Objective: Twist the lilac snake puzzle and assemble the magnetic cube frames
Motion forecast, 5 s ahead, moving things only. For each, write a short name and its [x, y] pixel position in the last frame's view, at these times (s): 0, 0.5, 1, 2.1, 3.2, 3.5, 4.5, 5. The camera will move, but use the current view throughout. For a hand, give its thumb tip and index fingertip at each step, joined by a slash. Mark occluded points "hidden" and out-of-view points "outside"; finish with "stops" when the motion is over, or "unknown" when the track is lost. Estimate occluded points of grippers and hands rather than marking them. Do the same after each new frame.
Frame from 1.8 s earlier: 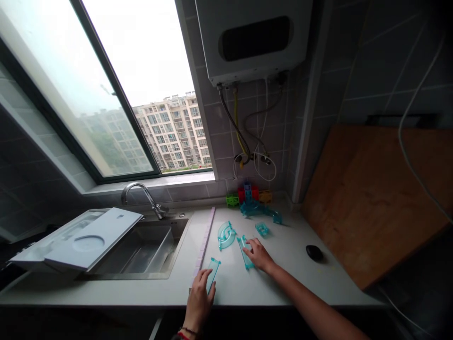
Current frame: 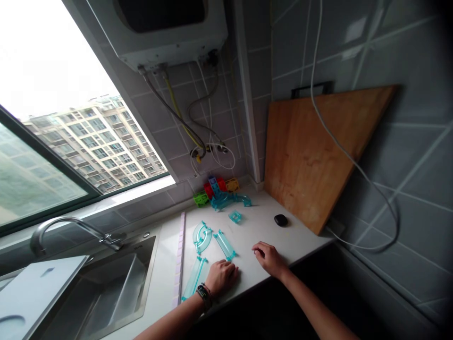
teal curved track piece: [241, 199] [241, 199] [240, 201] [244, 240] [242, 247] [232, 254] [214, 273] [214, 273]
teal curved track piece: [241, 197] [241, 197] [239, 199] [244, 235] [242, 234] [245, 227] [242, 234] [237, 235]
left hand: [237, 268]/[234, 278] [238, 267]/[235, 276] [235, 267]/[234, 275] [224, 258]/[223, 270] [236, 257]/[223, 246] [228, 266]/[223, 263] [242, 254]/[242, 252] [228, 206]/[225, 199]
right hand: [257, 251]/[252, 252] [247, 231]/[248, 232] [244, 204]/[249, 195] [253, 235]/[249, 228] [251, 239]/[249, 229] [252, 232]/[253, 224] [252, 233]/[251, 233] [243, 246]/[240, 234]

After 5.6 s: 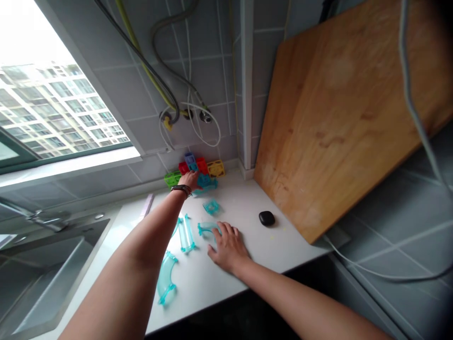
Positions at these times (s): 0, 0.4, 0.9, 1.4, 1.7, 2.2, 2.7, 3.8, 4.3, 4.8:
teal curved track piece: [202, 180] [200, 174] [202, 264] [193, 259] [194, 260] [200, 256] [211, 239] [206, 256] stops
left hand: [202, 182]/[200, 177] [207, 184]/[200, 176] [220, 268]/[210, 264] [201, 263]/[203, 266] [205, 264]/[201, 261] [209, 263]/[195, 267] [165, 249]/[162, 245] [191, 206]/[189, 200] [201, 192]/[198, 187] [202, 191]/[200, 185]
right hand: [209, 246]/[212, 231] [209, 246]/[212, 232] [211, 243]/[211, 232] [206, 272]/[207, 254] [205, 273]/[210, 261] [209, 261]/[210, 253] [209, 250]/[213, 231] [211, 241]/[220, 253] stops

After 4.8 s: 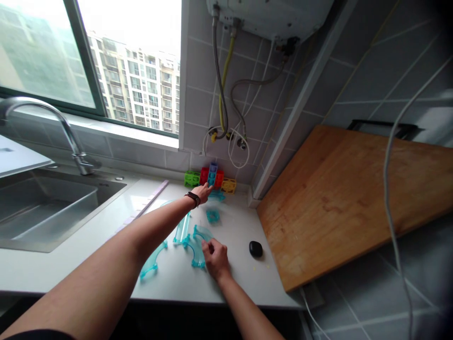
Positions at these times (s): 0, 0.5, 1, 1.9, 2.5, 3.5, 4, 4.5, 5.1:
teal curved track piece: [215, 195] [202, 216] [207, 247] [192, 255] [163, 215] [172, 217] stops
long teal curved track piece: [217, 197] [206, 220] [211, 251] [225, 284] [224, 241] stops
left hand: [212, 198]/[211, 192] [192, 233]/[188, 232] [185, 275]/[189, 268] [172, 287]/[166, 280] [167, 241]/[162, 236] [201, 277]/[202, 274] [193, 317]/[216, 294] [196, 299]/[215, 286] [196, 294]/[211, 284]
right hand: [203, 242]/[205, 255] [204, 242]/[205, 255] [204, 261]/[202, 269] [212, 275]/[220, 275] [228, 234]/[226, 236] [228, 240]/[225, 239] stops

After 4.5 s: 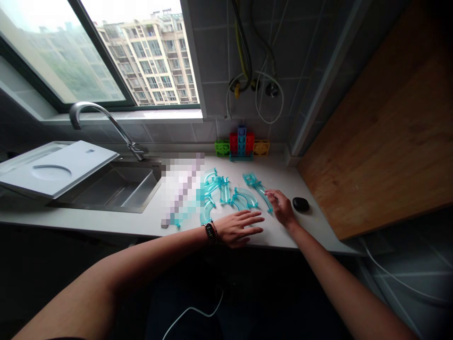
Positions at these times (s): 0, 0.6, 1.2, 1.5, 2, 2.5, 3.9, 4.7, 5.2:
yellow magnetic cube frame: [261, 147] [261, 147] [261, 147] [261, 147] [256, 146] [258, 149] [268, 158] [264, 178] [272, 218]
left hand: [247, 241]/[262, 232] [246, 237]/[259, 230] [242, 226]/[251, 209] [236, 220]/[247, 204] [237, 219]/[247, 203] [240, 216]/[247, 203] [240, 218]/[247, 204] [244, 227]/[257, 219] [273, 325]/[259, 323]
right hand: [270, 194]/[264, 195] [268, 195]/[265, 197] [263, 194]/[258, 195] [256, 167]/[256, 168] [252, 147]/[253, 141] [256, 150]/[258, 144] [257, 147]/[259, 144] [260, 166]/[263, 168] [275, 226]/[271, 221]

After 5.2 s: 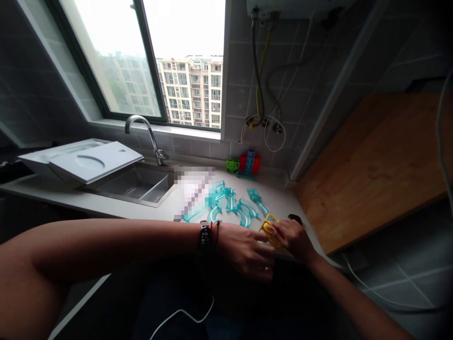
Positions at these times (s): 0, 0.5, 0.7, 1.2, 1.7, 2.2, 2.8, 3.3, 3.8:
left hand: [268, 276]/[258, 281] [253, 240]/[262, 247] [254, 232]/[269, 236] [246, 226]/[269, 226] [255, 227]/[269, 231] [259, 224]/[274, 232] [257, 230]/[271, 232] [262, 232]/[276, 228] [277, 228]/[277, 217]
right hand: [273, 229]/[269, 226] [276, 234]/[267, 223] [272, 233]/[275, 212] [274, 231]/[272, 216] stops

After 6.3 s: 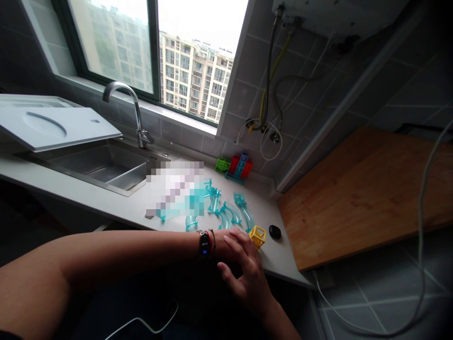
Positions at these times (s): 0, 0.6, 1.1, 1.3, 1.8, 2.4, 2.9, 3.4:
small yellow magnetic frame piece: hidden hidden [228, 232] [226, 230] [231, 187] [227, 185] [226, 183] [226, 174]
left hand: [247, 250]/[252, 242] [234, 251]/[236, 241] [228, 241]/[231, 225] [224, 240]/[224, 226] [233, 193]/[227, 186] [228, 187]/[226, 182] [229, 182]/[227, 177] [226, 176]/[225, 171]
right hand: [225, 264]/[226, 238] [252, 245]/[267, 231] [252, 244]/[260, 234] stops

